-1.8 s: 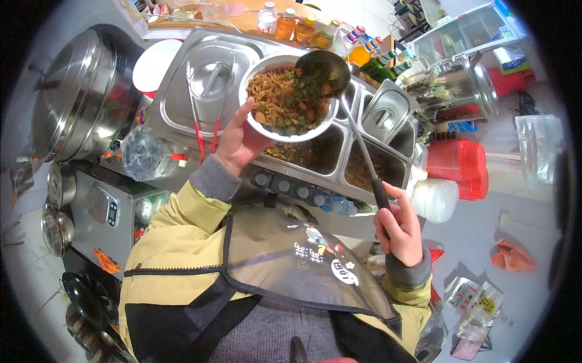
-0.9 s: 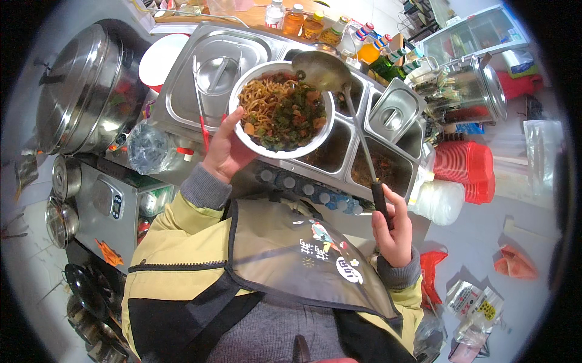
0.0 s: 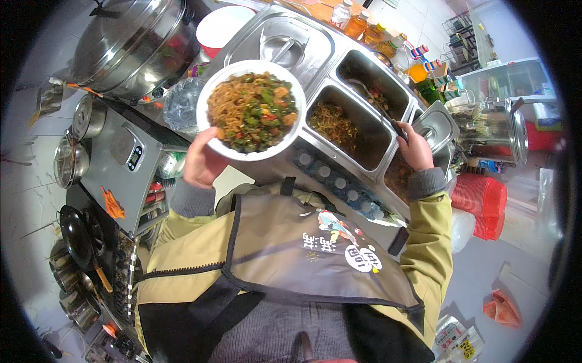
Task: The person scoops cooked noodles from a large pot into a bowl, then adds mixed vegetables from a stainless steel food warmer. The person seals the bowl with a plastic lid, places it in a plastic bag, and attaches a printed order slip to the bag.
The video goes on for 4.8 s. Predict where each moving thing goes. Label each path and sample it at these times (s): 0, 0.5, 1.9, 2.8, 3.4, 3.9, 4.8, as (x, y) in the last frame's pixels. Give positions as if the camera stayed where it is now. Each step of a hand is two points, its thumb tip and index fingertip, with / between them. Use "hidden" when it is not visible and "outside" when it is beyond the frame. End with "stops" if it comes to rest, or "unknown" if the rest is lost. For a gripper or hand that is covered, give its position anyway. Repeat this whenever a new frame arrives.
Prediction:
white bowl of noodles: (252, 110) (202, 124) (252, 111) (310, 125) (334, 126) (323, 122) (318, 137)
metal tongs with red handles: (277, 54) (260, 79) (375, 135) (415, 156) (389, 156) (391, 169) (372, 153)
clump of bean sprouts and greens: hidden hidden (345, 113) (387, 112) (337, 106) (334, 104) (326, 120)
left hand: (212, 129)/(226, 114) (177, 153)/(185, 134) (234, 128)/(238, 117) (283, 112)/(294, 113) (307, 110)/(319, 112) (292, 109)/(306, 110) (286, 121)/(299, 120)
right hand: (399, 139)/(401, 124) (263, 97)/(288, 57) (395, 168)/(395, 148) (424, 197)/(433, 172) (409, 202)/(418, 171) (410, 212)/(414, 184) (397, 195)/(400, 169)

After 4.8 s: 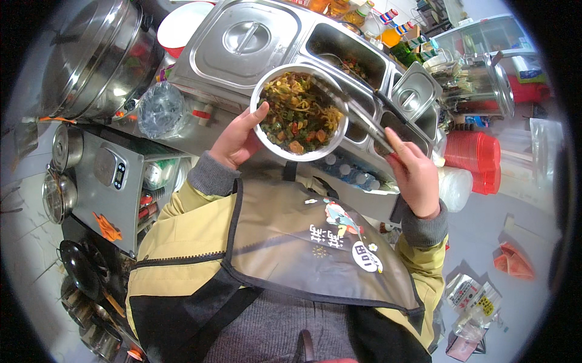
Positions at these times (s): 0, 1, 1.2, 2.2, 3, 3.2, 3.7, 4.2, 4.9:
white bowl of noodles: (299, 113) (258, 102) (234, 102) (194, 118) (226, 102) (233, 92) (232, 59) (241, 69) (247, 71)
steel ladle with black handle: (366, 84) hidden hidden hidden (360, 83) (362, 84) (359, 67) (353, 70) (352, 85)
metal tongs with red handles: (360, 117) (345, 108) (360, 112) (273, 53) (253, 48) stops
clump of bean sprouts and greens: (305, 93) (259, 86) (234, 83) (194, 102) (231, 86) (238, 75) (238, 46) (247, 56) (250, 56)
left hand: (263, 102)/(277, 100) (220, 108)/(238, 99) (198, 118)/(217, 105) (162, 140)/(184, 124) (175, 116)/(204, 105) (182, 101)/(209, 93) (192, 61)/(204, 60) (198, 70)/(214, 72) (199, 76)/(218, 75)
right hand: (393, 159)/(391, 131) (379, 159)/(379, 128) (374, 160)/(381, 133) (262, 71)/(291, 52) (381, 112)/(388, 105) (381, 112)/(384, 103) (388, 111)/(381, 90) (385, 113)/(376, 91) (383, 125)/(379, 108)

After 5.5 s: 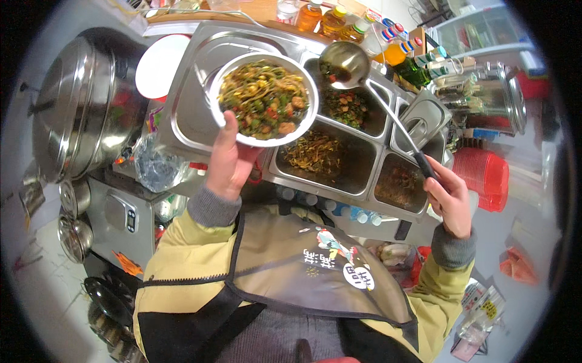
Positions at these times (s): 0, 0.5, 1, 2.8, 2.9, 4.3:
white bowl of noodles: (264, 99) (284, 106) (289, 119) (380, 234) (380, 232) (391, 217)
steel ladle with black handle: (393, 118) (361, 153) (366, 162) (401, 132) (401, 132) hidden
clump of bean sprouts and greens: (257, 83) (254, 92) (266, 109) (387, 230) (387, 227) hidden
left hand: (225, 113)/(245, 98) (241, 118)/(266, 100) (240, 130)/(270, 113) (374, 228)/(371, 227) (376, 225)/(373, 225) (380, 222)/(376, 212)
right hand: (428, 183)/(424, 159) (406, 230)/(410, 199) (398, 235)/(406, 206) (411, 254)/(409, 246) (413, 253)/(412, 246) (404, 224)/(404, 223)

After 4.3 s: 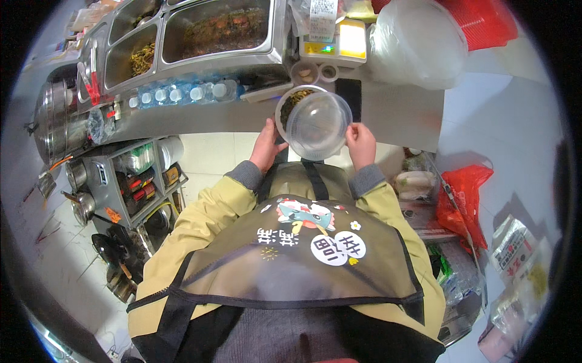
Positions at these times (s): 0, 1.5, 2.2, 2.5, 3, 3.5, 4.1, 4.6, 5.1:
white bowl of noodles: (305, 114) (315, 123) (315, 124) (319, 123) stops
black smartphone: (349, 97) (368, 109) (381, 119) stops
left hand: (269, 118)/(280, 115) (283, 120)/(287, 117) (287, 102)/(292, 104) (290, 102)/(295, 104) (289, 110)/(293, 108) stops
right hand: (348, 128)/(350, 128) (357, 120)/(379, 116) (386, 128)/(392, 120) (382, 125)/(391, 120) (378, 123)/(388, 117) (380, 123)/(388, 118) (386, 125)/(391, 119) (377, 126)/(393, 119) (376, 125)/(393, 119)

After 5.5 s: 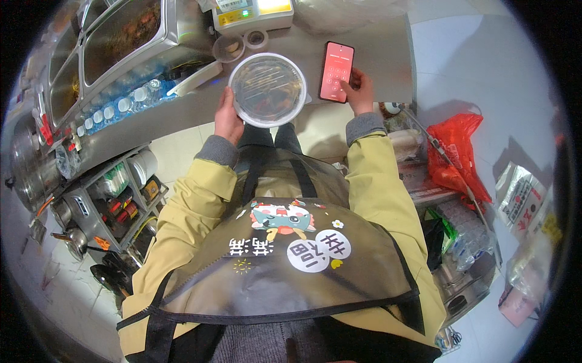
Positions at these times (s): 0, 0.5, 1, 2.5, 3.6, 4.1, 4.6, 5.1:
left hand: (227, 87)/(234, 83) (222, 83)/(229, 76) (229, 69)/(238, 74) (228, 72)/(239, 74) (226, 80)/(237, 81) (226, 80)/(239, 81) (242, 110)/(250, 113) (255, 115)/(257, 112)
right hand: (340, 82)/(350, 71) (352, 74)/(358, 68) (301, 73)/(293, 72) (340, 85)/(356, 79) (346, 82)/(356, 78) (352, 83)/(361, 79) (295, 102)/(295, 103) (299, 99)/(295, 97)

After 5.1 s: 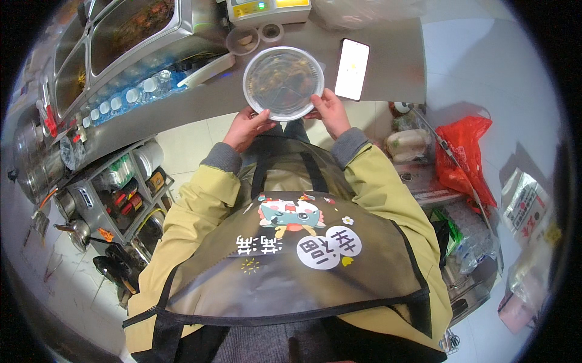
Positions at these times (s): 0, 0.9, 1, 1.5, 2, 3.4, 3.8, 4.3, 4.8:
white bowl of noodles: (283, 84) (282, 84) (281, 88) (278, 95) stops
clear round plastic lid: (283, 83) (282, 82) (281, 86) (278, 93) stops
left hand: (267, 109)/(269, 107) (277, 116)/(275, 104) (273, 119)/(271, 108) (238, 89)/(246, 90) (237, 89)/(245, 90) (239, 71)/(249, 73) (245, 69)/(252, 72) (227, 75)/(240, 73) (244, 108)/(251, 110)
right hand: (313, 94)/(308, 93) (306, 99)/(308, 94) (318, 83)/(316, 81) (311, 70)/(303, 72) (312, 68)/(310, 78) (294, 59)/(292, 66) (300, 59)/(297, 64) (322, 64)/(318, 60) (352, 69)/(361, 55)

